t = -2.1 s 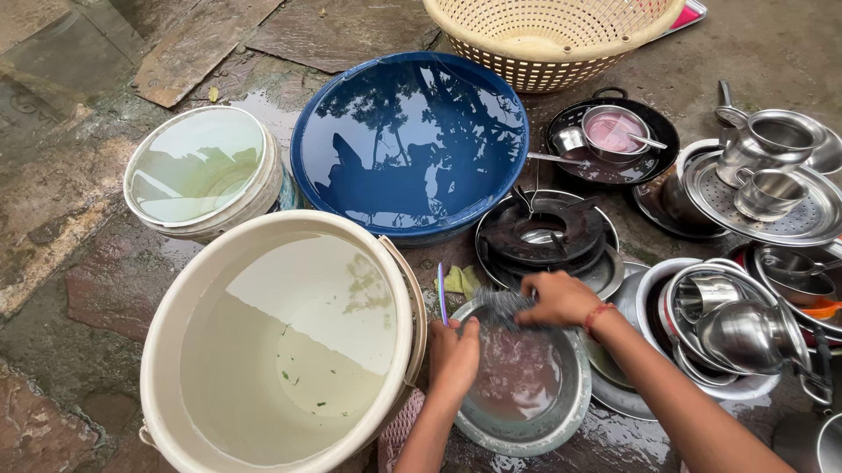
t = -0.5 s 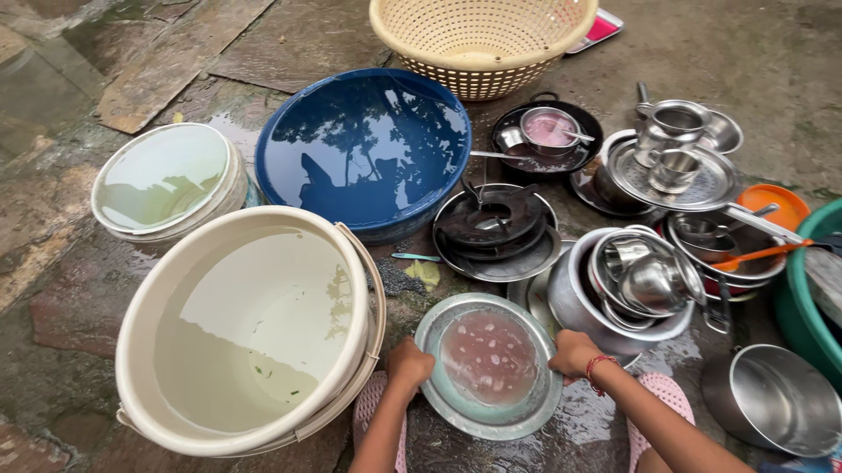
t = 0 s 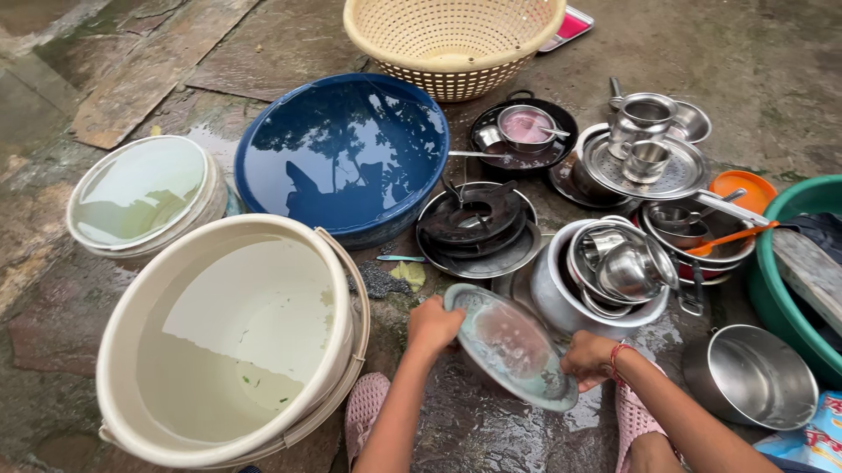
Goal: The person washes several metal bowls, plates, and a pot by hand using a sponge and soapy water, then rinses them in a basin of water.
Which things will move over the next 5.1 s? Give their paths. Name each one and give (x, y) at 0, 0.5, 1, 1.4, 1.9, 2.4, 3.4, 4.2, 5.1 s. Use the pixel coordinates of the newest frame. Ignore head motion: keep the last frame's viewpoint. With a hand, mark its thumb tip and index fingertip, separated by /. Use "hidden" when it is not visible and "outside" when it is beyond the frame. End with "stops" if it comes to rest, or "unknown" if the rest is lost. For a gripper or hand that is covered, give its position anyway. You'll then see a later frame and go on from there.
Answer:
shallow grey-green metal basin: (510, 347) (519, 347) (463, 273) (523, 159) (517, 154) (525, 151) (540, 156) (536, 135) (546, 128)
left hand: (460, 311)/(450, 307) (481, 299)/(465, 301) (401, 250)/(389, 263) (361, 163)/(329, 163) (500, 140)/(506, 154) (390, 172)/(388, 180) (536, 136)/(538, 147) (401, 182)/(386, 182) (399, 184)/(387, 185)
right hand: (563, 369)/(569, 373) (567, 388)/(561, 395) (521, 287)/(519, 286) (575, 172)/(581, 167) (561, 162)/(567, 159) (570, 161)/(577, 156) (582, 168)/(593, 167) (580, 154)/(597, 156) (586, 151)/(603, 153)

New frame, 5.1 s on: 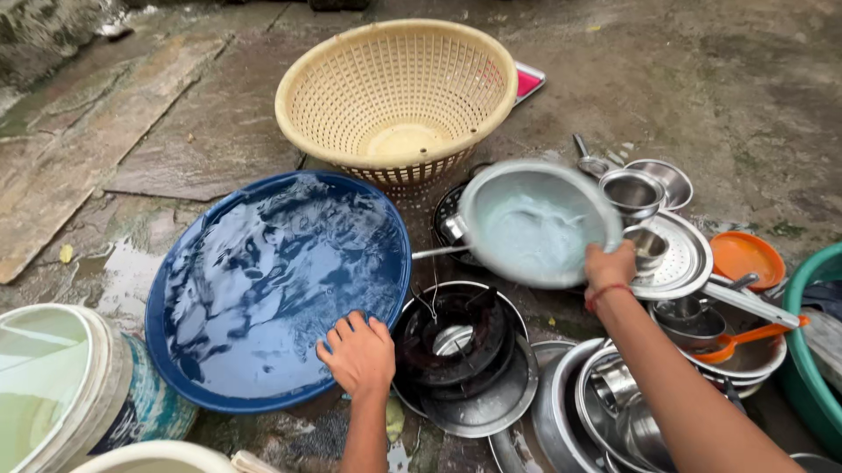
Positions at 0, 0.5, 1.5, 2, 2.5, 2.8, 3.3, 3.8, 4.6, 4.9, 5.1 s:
shallow grey-green metal basin: (539, 223) (548, 215) (554, 189) (537, 237) (524, 259) (524, 262) (541, 251) (425, 216) (387, 267) (420, 250) (393, 233)
left hand: (373, 321)/(358, 321) (372, 324)/(359, 323) (370, 324)/(357, 321) (348, 310)/(336, 312) (419, 261)/(423, 254) (372, 292)/(380, 288) (400, 313)/(406, 308) (401, 457)/(374, 428) (410, 466)/(408, 456) (411, 468)/(411, 461) outside/(388, 467)
right hand: (591, 245)/(609, 243) (600, 238)/(624, 235) (594, 188)/(601, 176) (602, 232)/(613, 217) (582, 246)/(600, 214) (582, 253)/(591, 230) (595, 243)/(617, 221) (476, 211)/(487, 200) (444, 268)/(449, 246) (472, 249)/(486, 230) (433, 224)/(445, 204)

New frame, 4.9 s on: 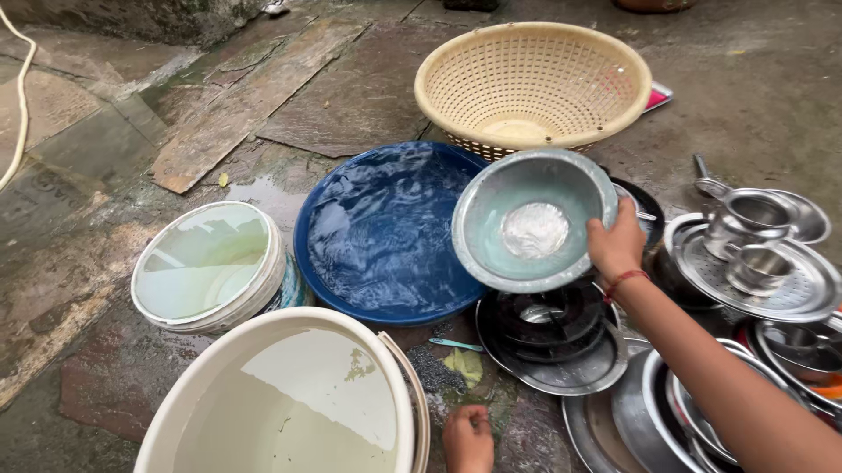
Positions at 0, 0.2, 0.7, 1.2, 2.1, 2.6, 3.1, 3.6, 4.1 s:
shallow grey-green metal basin: (534, 221) (513, 199) (427, 237) (416, 248) (476, 282) outside outside (528, 468) (528, 468)
large cream plastic bucket: (280, 401) (280, 401) (280, 401) (264, 401) (192, 434) stops
left hand: (482, 416)/(482, 410) (463, 427)/(461, 409) (447, 432)/(446, 418) (432, 437)/(432, 427) (410, 447)/(413, 441) (423, 419)/(447, 431) (449, 441)/(451, 432) (425, 276)/(417, 268) (372, 273)/(389, 282)
right hand: (593, 225)/(609, 211) (559, 196)/(576, 179) (467, 231)/(482, 217) (463, 246)/(478, 232) (541, 283)/(545, 262) (601, 469)/(603, 440) (584, 471)/(595, 445) (461, 277)/(453, 280) (425, 253)/(420, 263)

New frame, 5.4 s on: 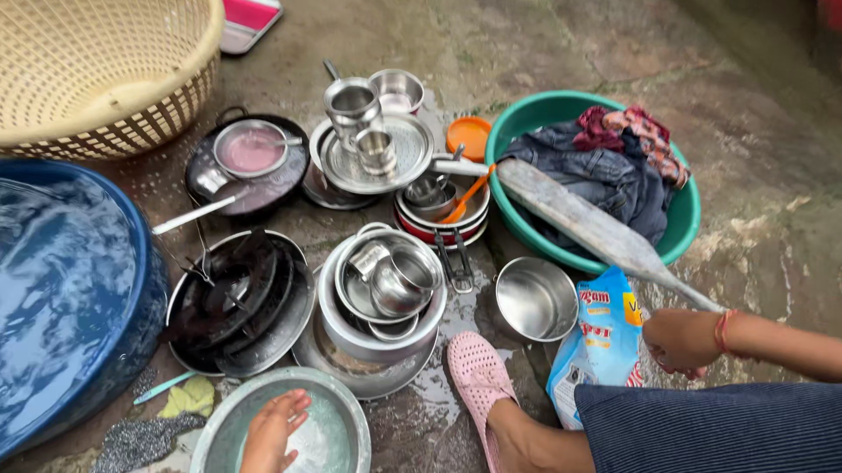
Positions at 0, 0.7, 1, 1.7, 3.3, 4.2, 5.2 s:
blue detergent bag: (599, 342) (599, 342) (654, 366) (652, 358) (652, 364) (652, 341) hidden
left hand: (297, 394)/(303, 396) (319, 374)/(329, 374) (305, 378)/(316, 377) (311, 376)/(322, 375) (298, 377)/(311, 374) (274, 392)/(287, 386) (221, 442)/(233, 431)
right hand: (656, 357)/(672, 367) (631, 401)/(627, 394) (605, 411)/(603, 405) (624, 415)/(623, 408) (669, 439)/(670, 429) unknown

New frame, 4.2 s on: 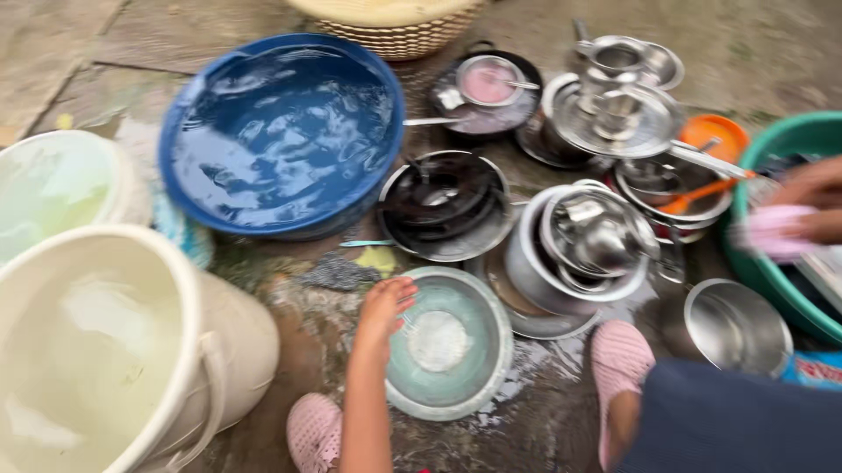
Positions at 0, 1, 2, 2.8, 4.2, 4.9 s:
steel wool scrubber: (335, 273) (335, 273) (345, 274) (408, 311) (427, 329) (413, 327)
left hand: (400, 282)/(408, 283) (341, 307)/(349, 304) (329, 276)/(309, 267) (391, 323)/(382, 303) (380, 324)/(378, 315) (387, 325)/(380, 311)

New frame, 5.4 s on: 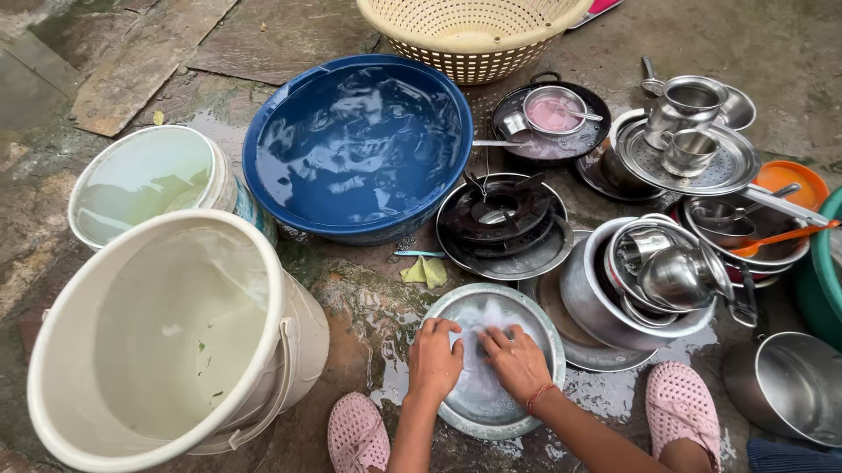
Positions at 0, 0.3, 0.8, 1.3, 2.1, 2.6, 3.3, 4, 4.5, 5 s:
steel wool scrubber: (489, 339) (479, 347) (485, 348) hidden hidden (501, 338) (472, 304) (532, 341) (523, 338) (495, 341)
small round steel pot: (683, 277) (683, 277) (683, 277) (691, 275) (651, 276) (469, 351) (482, 333) (493, 329) (487, 320) (464, 320)
left hand: (460, 341)/(456, 330) (460, 341)/(456, 330) (482, 335)/(479, 317) (724, 292)/(728, 270) (613, 259)/(623, 263) (452, 300)/(453, 328) (451, 289)/(469, 320) (462, 288)/(472, 312) (505, 327)/(497, 327) (475, 316)/(472, 316)
right hand: (489, 365)/(474, 344) (492, 364)/(476, 343) (496, 362)/(487, 350) (489, 374)/(476, 345) (484, 381)/(473, 347) (487, 323)/(478, 317) (461, 331)/(469, 287) (495, 292)/(476, 299) (513, 297)/(500, 303) (496, 299)/(484, 310)

